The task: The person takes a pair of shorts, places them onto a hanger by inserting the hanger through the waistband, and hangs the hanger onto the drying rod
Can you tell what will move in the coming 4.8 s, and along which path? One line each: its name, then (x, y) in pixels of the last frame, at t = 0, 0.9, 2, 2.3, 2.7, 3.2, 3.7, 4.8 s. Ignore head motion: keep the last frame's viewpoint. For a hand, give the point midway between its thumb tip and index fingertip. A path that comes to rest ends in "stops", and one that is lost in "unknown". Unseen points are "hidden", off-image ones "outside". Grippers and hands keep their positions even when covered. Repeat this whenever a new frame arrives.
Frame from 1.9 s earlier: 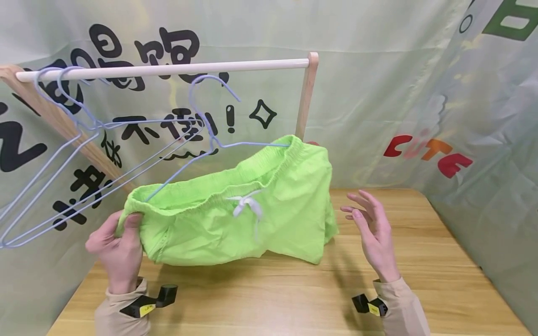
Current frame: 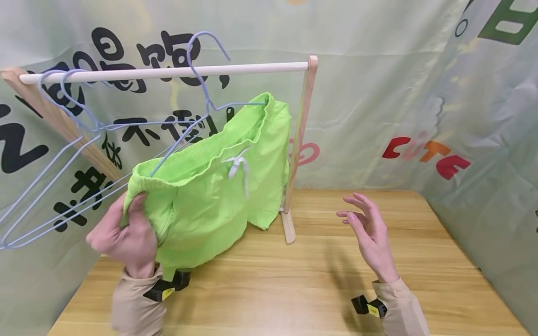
lime green shorts: (217, 189) (241, 189) (258, 199) (261, 201) (258, 205) stops
light blue wire hanger: (209, 112) (246, 107) (271, 119) stops
left hand: (140, 188) (187, 183) (223, 188) (233, 198) (240, 210) (231, 209) (223, 209) (236, 218)

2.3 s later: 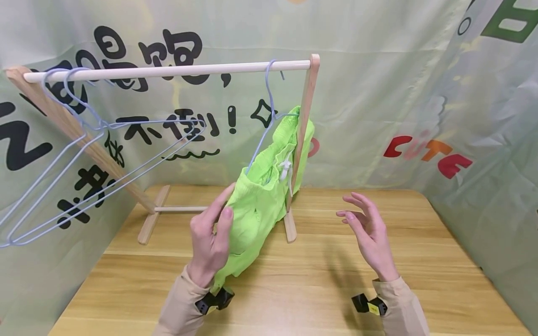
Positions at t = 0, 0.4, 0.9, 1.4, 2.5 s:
left hand: (234, 197) (242, 208) (233, 208) (225, 207) (237, 216)

